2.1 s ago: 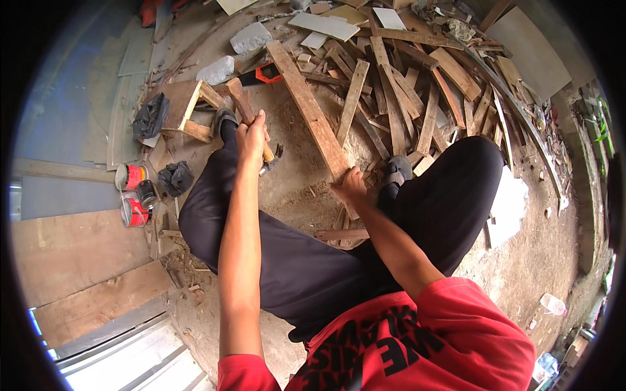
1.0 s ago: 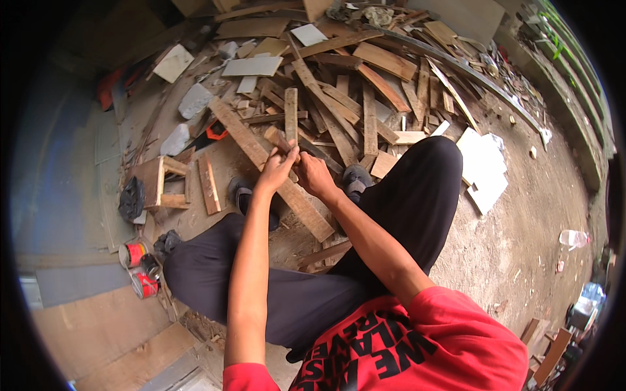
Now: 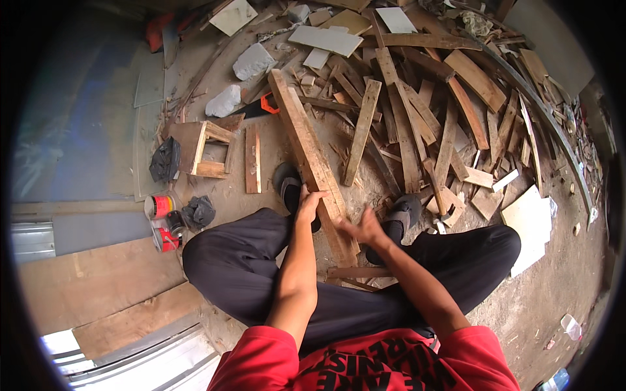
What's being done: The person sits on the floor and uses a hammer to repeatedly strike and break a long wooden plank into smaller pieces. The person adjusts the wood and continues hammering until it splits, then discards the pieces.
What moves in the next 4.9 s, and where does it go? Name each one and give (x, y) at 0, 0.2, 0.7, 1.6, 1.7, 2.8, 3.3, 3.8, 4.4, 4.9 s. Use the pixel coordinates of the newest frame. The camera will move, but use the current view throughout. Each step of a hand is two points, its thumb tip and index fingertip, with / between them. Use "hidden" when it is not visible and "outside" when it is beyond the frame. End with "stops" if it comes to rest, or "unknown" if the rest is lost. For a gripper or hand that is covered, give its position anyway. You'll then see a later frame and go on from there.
pair of long wooden planks: (311, 156) (313, 150) (369, 67) (474, 103) (474, 103) (474, 103) (474, 103) (471, 98) (464, 106) (464, 106)
long dark grey beam: (543, 112) (543, 112) (543, 112) (543, 112) (543, 112) (543, 112) (543, 112) (543, 112) (543, 112) (537, 87)
left hand: (328, 192)/(314, 181) (327, 188)/(322, 177) (392, 136)/(375, 116) (367, 140)/(365, 112) (378, 139)/(379, 111) (546, 182)/(544, 137) (516, 107)/(514, 88) (482, 113)/(491, 93) (475, 121)/(484, 99) (475, 118)/(483, 97)
right hand: (341, 220)/(366, 204) (331, 237)/(356, 219) (403, 188)/(432, 163) (449, 176)/(454, 175) (456, 173)/(460, 174) (568, 218)/(567, 225) (567, 208)/(569, 218) (542, 124)/(548, 127) (540, 112)/(543, 114) (550, 106)/(553, 105)

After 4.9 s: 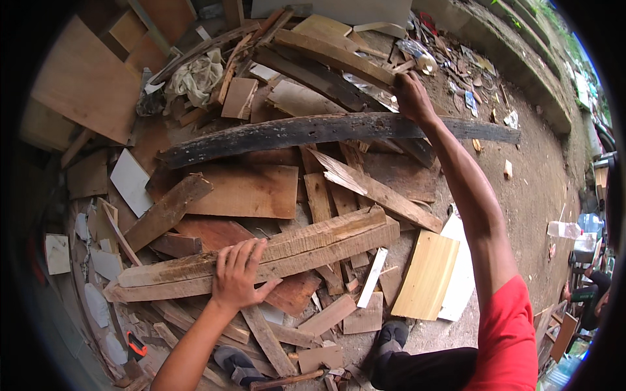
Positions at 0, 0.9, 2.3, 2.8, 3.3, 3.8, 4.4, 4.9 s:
pair of long wooden planks: (256, 262) (188, 355) stops
light wooden plank with white stripe: (337, 57) (434, 149) hidden outside outside outside outside outside
dark weathered plank with broken end: (323, 80) (323, 80) outside outside outside outside outside outside
long dark grey beam: (342, 128) (392, 234) stops
left hand: (277, 280)/(264, 241) (312, 207)/(295, 182) unknown
right hand: (393, 87)/(398, 79) (467, 181)/(484, 161) unknown

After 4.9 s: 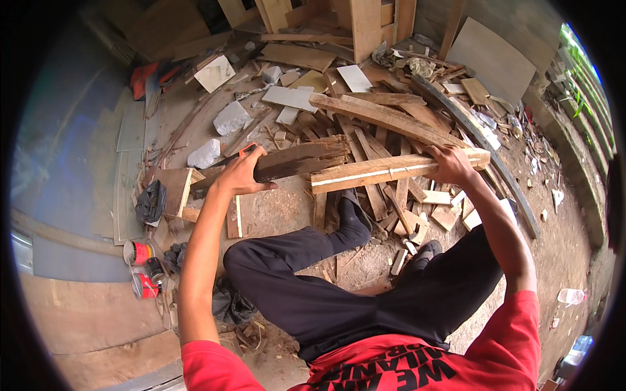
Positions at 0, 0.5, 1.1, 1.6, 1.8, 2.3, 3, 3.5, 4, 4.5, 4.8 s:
claw hammer with wooden handle: (400, 213) (400, 213) (400, 213) (400, 213) (400, 213) (400, 213) (400, 213) (397, 204) (410, 197) (257, 42) (217, 87)
light wooden plank with white stripe: (396, 169) (371, 198) (348, 195) (356, 152) (367, 145) (412, 116) (352, 175) (270, 190) (273, 180) (220, 198) (146, 209)
dark weathered plank with broken end: (274, 165) (267, 183) (270, 168) (223, 134) (222, 122) (325, 144) (355, 161) stops
left hand: (275, 188)/(264, 156) (265, 202)/(255, 171) (263, 200)/(256, 165) (246, 140)/(241, 137) (246, 121)/(241, 120) (314, 133)/(327, 145) (293, 176)/(306, 170) (227, 223)/(239, 211) (233, 220)/(243, 200) (186, 245)/(191, 217) (107, 232)/(117, 209)
right hand: (423, 173)/(424, 147) (408, 217)/(403, 187) (403, 213)/(392, 194) (410, 194)/(402, 167) (411, 174)/(414, 143) (434, 158)/(447, 138) (365, 180)/(360, 144) (395, 186)/(401, 189) (406, 174)/(405, 177) (356, 30)/(348, 32) (324, 81)/(318, 72)

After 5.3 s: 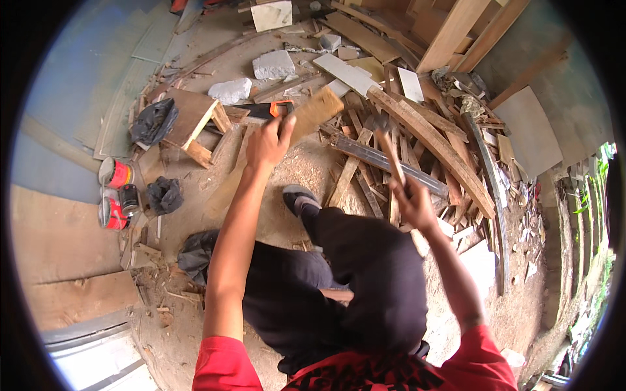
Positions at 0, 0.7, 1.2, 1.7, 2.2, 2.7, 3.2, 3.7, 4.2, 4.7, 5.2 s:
claw hammer with wooden handle: (390, 154) (359, 198) (363, 205) (354, 196) (372, 208) (370, 198) (382, 208) (368, 216) (373, 206) (369, 202) (356, 205)
light wooden plank with white stripe: (276, 139) (276, 178) (275, 178) (275, 179) (278, 176) (285, 175) (287, 180) (289, 180) (287, 179) (235, 172) (260, 189)
left hand: (297, 122)/(286, 122) (315, 186)/(310, 166) (317, 186)/(308, 168) (316, 187)/(308, 168) (317, 184)/(309, 165) (325, 183)/(314, 165) (330, 188)/(320, 168) (331, 191)/(320, 171) (329, 188)/(319, 171) (267, 165)/(246, 149) (294, 185)/(280, 169)
right hand: (393, 184)/(397, 188) (354, 205)/(360, 210) (349, 209)/(356, 210) (350, 205)/(353, 207) (357, 211)/(359, 216) (362, 199)/(359, 212) (368, 205)/(362, 212) (362, 212)/(362, 224) (366, 207)/(362, 220) (357, 206)/(358, 219) (344, 207)/(350, 220)

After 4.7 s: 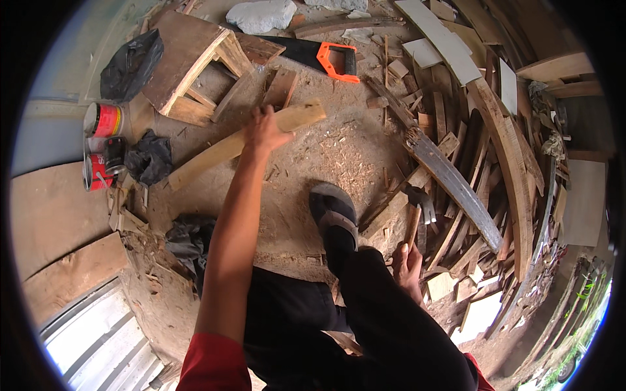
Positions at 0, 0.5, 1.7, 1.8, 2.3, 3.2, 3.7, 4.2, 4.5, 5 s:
claw hammer with wooden handle: (415, 219) (396, 216) (389, 188) (385, 186) (426, 190) (447, 215) (381, 183) (393, 209) (388, 173) (393, 196)
light wooden plank with white stripe: (245, 140) (277, 172) (281, 174) (275, 169) (283, 165) (283, 162) (285, 158) (284, 153) stops
left hand: (295, 136)/(266, 105) (327, 176)/(312, 148) (341, 180)/(327, 151) (343, 181)/(330, 152) (342, 172)/(325, 143) (342, 170)/(325, 140) (342, 170)/(324, 137) (343, 168)/(328, 134) stops
right hand: (405, 244)/(397, 253) (388, 239)/(387, 249) (394, 213)/(390, 222) (389, 212)/(386, 224) (407, 221)/(394, 228) (397, 216)/(390, 222) (384, 212)/(381, 223) (384, 234)/(382, 237) (390, 204)/(386, 220) (390, 220)/(383, 232)

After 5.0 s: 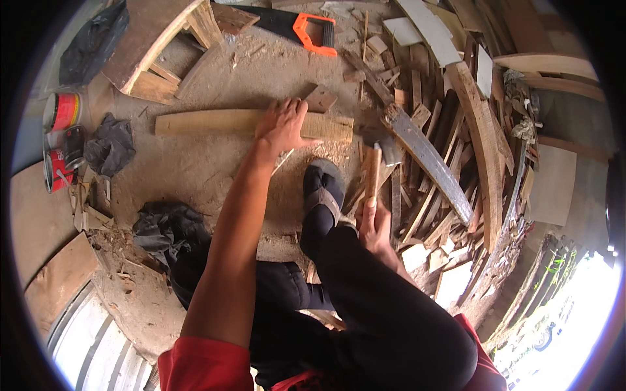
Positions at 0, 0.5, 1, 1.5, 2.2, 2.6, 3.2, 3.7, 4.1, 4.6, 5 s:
claw hammer with wooden handle: (373, 171) (462, 200) (364, 152) (382, 169) (366, 168) (370, 140) (411, 162) (365, 147) (369, 143) (369, 167) (382, 125)
left hand: (317, 141)/(300, 103) (317, 140)/(298, 106) (320, 137)/(302, 102) (318, 136)/(301, 98) (323, 137)/(305, 98) (322, 134)/(301, 100) (323, 134)/(302, 98) (327, 133)/(306, 95) (327, 132)/(304, 97) (324, 135)/(304, 100) (324, 130)/(304, 98)
right hand: (371, 195)/(362, 208) (393, 198)/(381, 204) (371, 181)/(364, 196) (378, 196)/(367, 212) (372, 196)/(364, 213) (373, 174)/(366, 190) (398, 189)/(384, 201) (380, 185)/(377, 193) (375, 171)/(366, 188) (371, 196)/(363, 213) (397, 160)/(385, 182)

